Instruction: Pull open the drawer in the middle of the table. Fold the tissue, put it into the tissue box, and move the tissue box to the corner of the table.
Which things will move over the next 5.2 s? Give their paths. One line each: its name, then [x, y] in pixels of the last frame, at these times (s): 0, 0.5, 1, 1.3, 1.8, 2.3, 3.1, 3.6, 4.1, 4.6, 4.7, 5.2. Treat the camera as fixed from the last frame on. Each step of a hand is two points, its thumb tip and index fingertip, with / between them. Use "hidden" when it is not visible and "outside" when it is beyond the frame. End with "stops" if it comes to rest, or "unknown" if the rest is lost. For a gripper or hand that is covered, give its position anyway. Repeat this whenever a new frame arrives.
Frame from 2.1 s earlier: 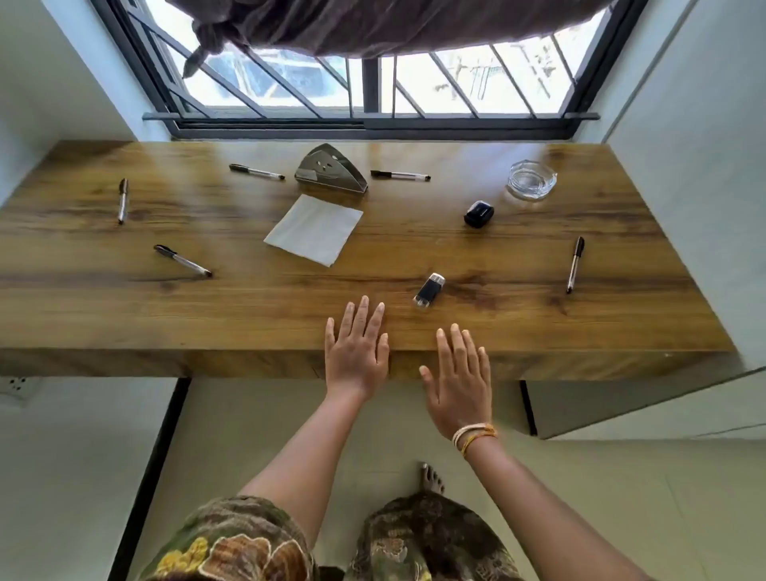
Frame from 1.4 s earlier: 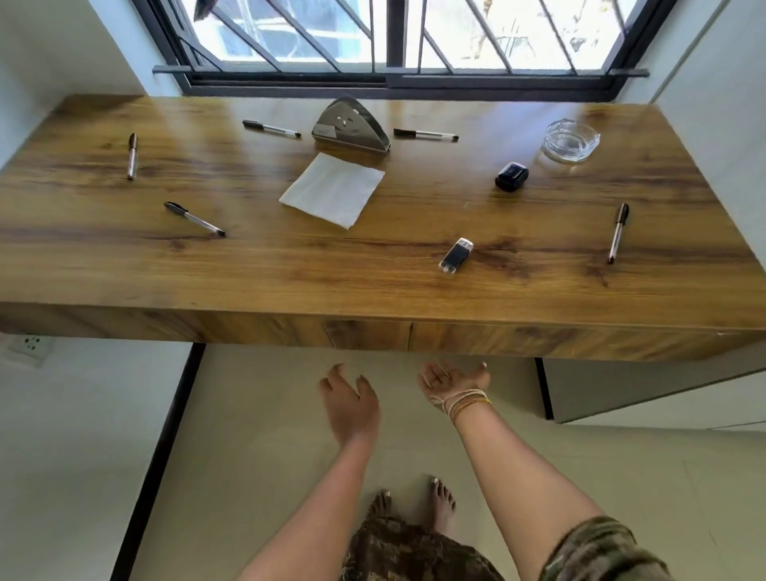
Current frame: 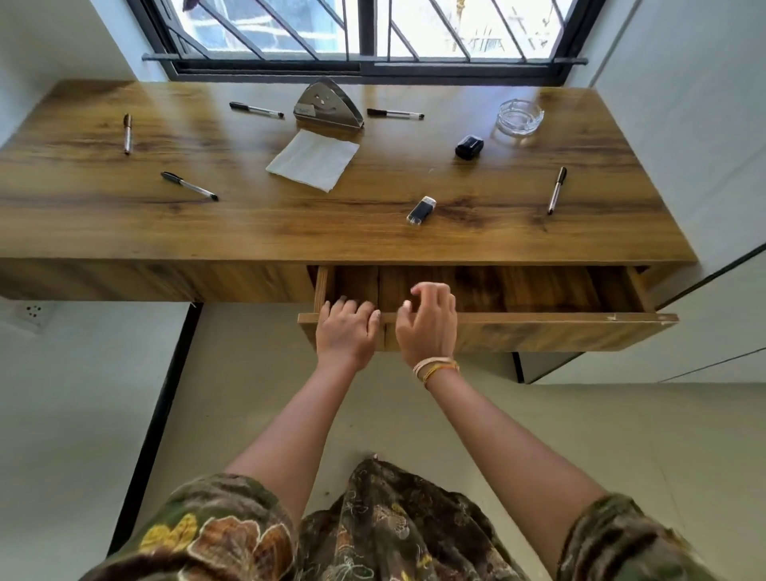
wooden drawer: [485, 305] [491, 326] [495, 343] [500, 356] [505, 359] [412, 356] stops
white paper tissue: [312, 159] [312, 159] [312, 159] [312, 159] [312, 159] [312, 159] [312, 159] [312, 159] [312, 159] [312, 159] [314, 163] [287, 151]
left hand: [374, 312]/[369, 308] [373, 361]/[368, 346] [371, 433]/[369, 406] [369, 484]/[368, 450] [369, 522]/[366, 489] [345, 476]/[342, 426] [220, 301]/[212, 266] [162, 261]/[157, 232] [203, 187]/[202, 168] [273, 150]/[271, 140] [280, 150]/[277, 138] [276, 134]/[275, 124]
right hand: [407, 308]/[414, 298] [407, 380]/[414, 352] [409, 454]/[419, 415] [410, 506]/[423, 461] [408, 548]/[425, 497] [366, 466]/[384, 408] [271, 309]/[295, 275] [211, 243]/[238, 221] [255, 173]/[272, 162] [311, 147]/[334, 130] [313, 149]/[337, 134] [286, 136]/[296, 135]

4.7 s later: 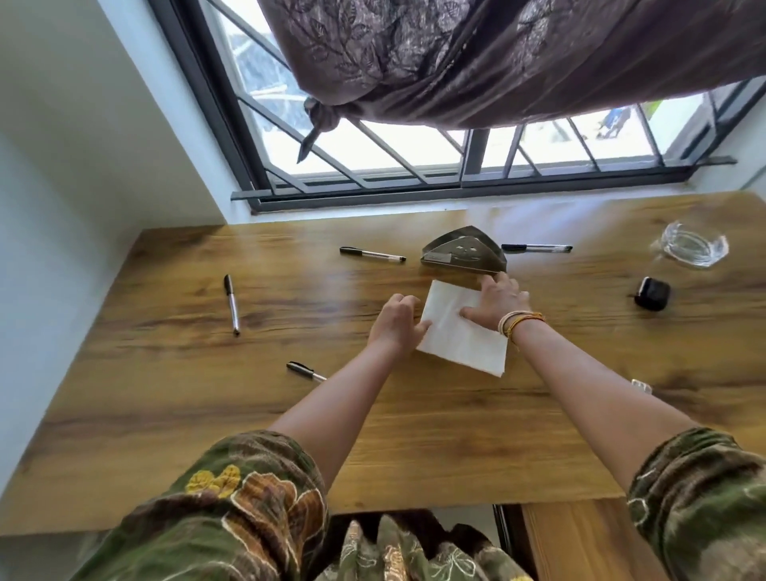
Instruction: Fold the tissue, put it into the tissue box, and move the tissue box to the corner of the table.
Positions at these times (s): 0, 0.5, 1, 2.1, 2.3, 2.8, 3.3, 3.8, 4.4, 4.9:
white paper tissue: [463, 327] [439, 324] [412, 285] [423, 303] [426, 302] [435, 258] [466, 211] [467, 234] stops
left hand: [429, 322]/[417, 301] [422, 304]/[409, 281] [402, 276]/[395, 281] [402, 285]/[402, 282] [410, 289]/[396, 269] [414, 251]/[410, 244] [440, 216]/[433, 208] [438, 249]/[432, 244] [433, 258]/[438, 242] [438, 253]/[432, 243]
right hand: [460, 311]/[482, 285] [436, 305]/[441, 297] [430, 290]/[437, 284] [424, 302]/[425, 290] [431, 302]/[426, 291] [453, 272]/[459, 266] [488, 219]/[491, 212] [492, 247]/[491, 240] [489, 264]/[495, 252] [482, 257]/[489, 246]

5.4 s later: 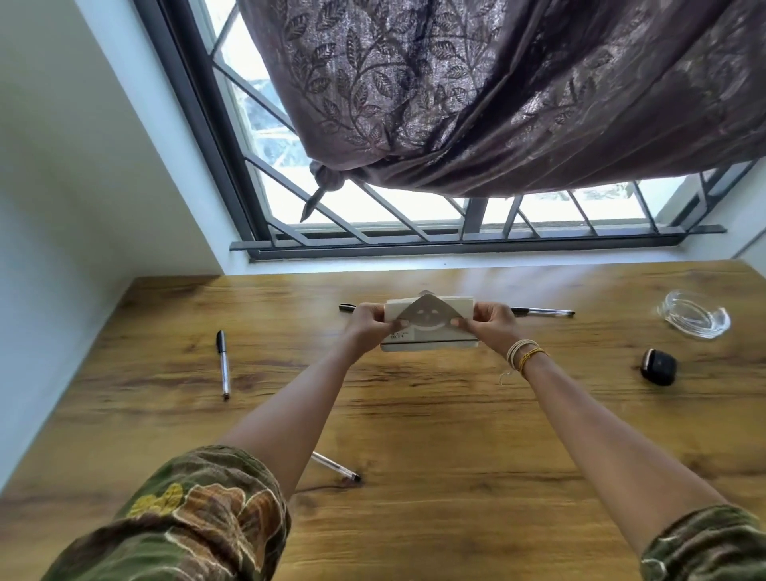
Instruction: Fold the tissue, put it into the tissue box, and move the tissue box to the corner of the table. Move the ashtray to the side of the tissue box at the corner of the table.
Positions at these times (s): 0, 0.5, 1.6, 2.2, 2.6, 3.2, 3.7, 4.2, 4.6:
white paper tissue: [430, 311] [345, 315] [86, 319] [95, 320] [99, 323] stops
metal smiley tissue holder: [429, 321] [342, 324] [92, 327] [102, 325] [107, 328] [109, 334] stops
black and silver lighter: [654, 493] [654, 493] [654, 493] [654, 493] [654, 493] [654, 493] [654, 493] [654, 493] [641, 507]
left hand: [406, 326]/[402, 321] [318, 332]/[313, 328] [89, 342]/[84, 354] [102, 342]/[95, 353] [105, 355]/[80, 350] [177, 387]/[148, 370] [313, 451]/[308, 418] [440, 452]/[437, 419] [527, 458]/[513, 412]
right hand: [451, 325]/[459, 323] [361, 318]/[369, 310] [165, 350]/[168, 338] [164, 359]/[168, 342] [186, 354]/[194, 318] [266, 363]/[267, 342] [399, 447]/[386, 421] [505, 466]/[490, 440] [606, 477]/[624, 460]

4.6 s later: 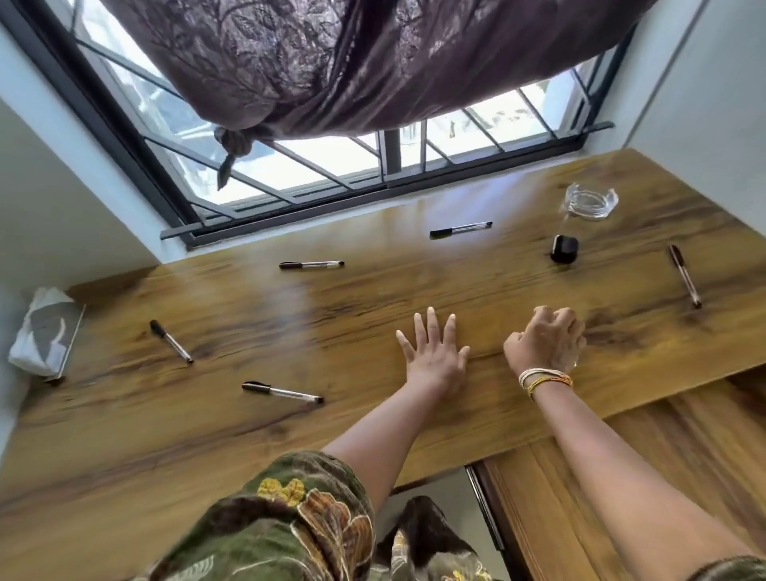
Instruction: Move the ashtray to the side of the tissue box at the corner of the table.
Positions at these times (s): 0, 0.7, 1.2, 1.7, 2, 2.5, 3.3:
black and silver lighter: [555, 360] [538, 379] [563, 471] [532, 480] [527, 482] [525, 500] [525, 500]
left hand: [464, 346]/[448, 314] [458, 385]/[449, 353] [459, 406]/[450, 370] [459, 405]/[450, 372] [457, 406]/[450, 372] [457, 406]/[449, 372] [427, 375]/[419, 342]
right hand: [527, 342]/[540, 325] [530, 388]/[543, 367] [564, 472]/[548, 447] [528, 478]/[536, 477] [530, 479]/[534, 478] [555, 487]/[550, 494] [475, 368]/[475, 375]

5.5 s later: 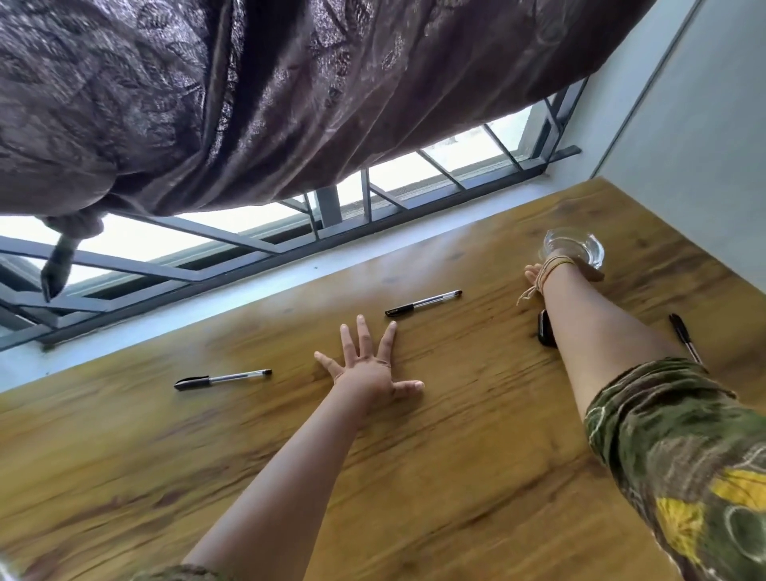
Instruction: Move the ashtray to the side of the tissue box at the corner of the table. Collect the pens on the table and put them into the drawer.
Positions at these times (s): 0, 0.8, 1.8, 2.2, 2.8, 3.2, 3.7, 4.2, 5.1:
clear glass ashtray: [572, 252] [409, 276] outside outside outside outside outside stops
clear pen with black cap: outside outside outside outside hidden hidden hidden outside [120, 491]
left hand: [423, 386]/[392, 323] [362, 377]/[357, 356] outside outside outside outside outside outside [107, 493]/[112, 495]
right hand: [584, 263]/[551, 277] [413, 280]/[431, 273] outside outside outside outside outside outside [183, 428]/[181, 409]

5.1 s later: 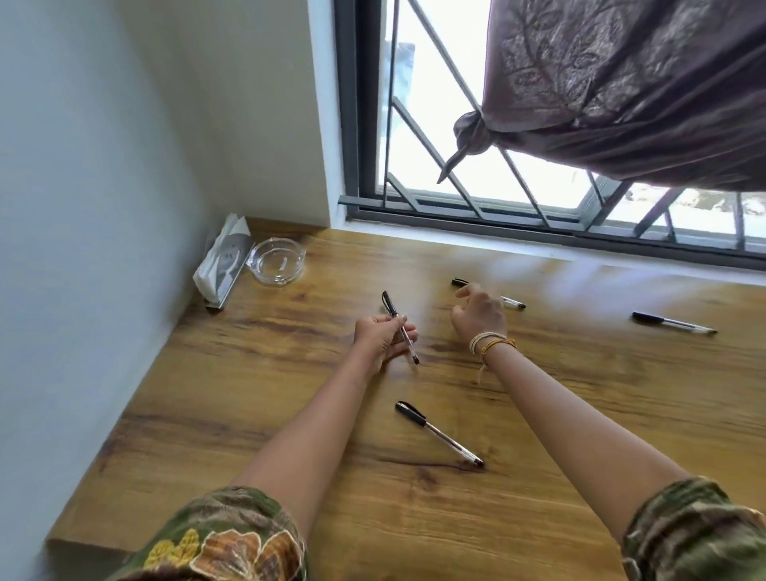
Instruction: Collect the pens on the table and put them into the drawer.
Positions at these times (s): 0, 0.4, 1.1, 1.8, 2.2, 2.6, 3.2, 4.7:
clear pen with black cap: [400, 327] [406, 317] [393, 332] [394, 338] [394, 341] [396, 342] [398, 336] [608, 311]
clear pen with black cap: [491, 294] [488, 293] [400, 332] [402, 332] [401, 331] [401, 332] [404, 331] [559, 324]
clear pen with black cap: [439, 434] [439, 434] [439, 434] [439, 434] [439, 434] [446, 405] [429, 338] [578, 322]
left hand: [407, 320]/[405, 325] [408, 320]/[408, 324] [402, 327]/[403, 326] [400, 330]/[402, 329] [402, 329]/[404, 330] [402, 329]/[403, 330] [402, 329]/[403, 329] [573, 325]/[562, 322]
right hand: [463, 309]/[460, 297] [480, 289]/[483, 290] [408, 337]/[397, 318] [408, 342]/[406, 325] [399, 396]/[423, 388] [416, 392]/[422, 386] [428, 334]/[411, 320] [572, 314]/[578, 310]

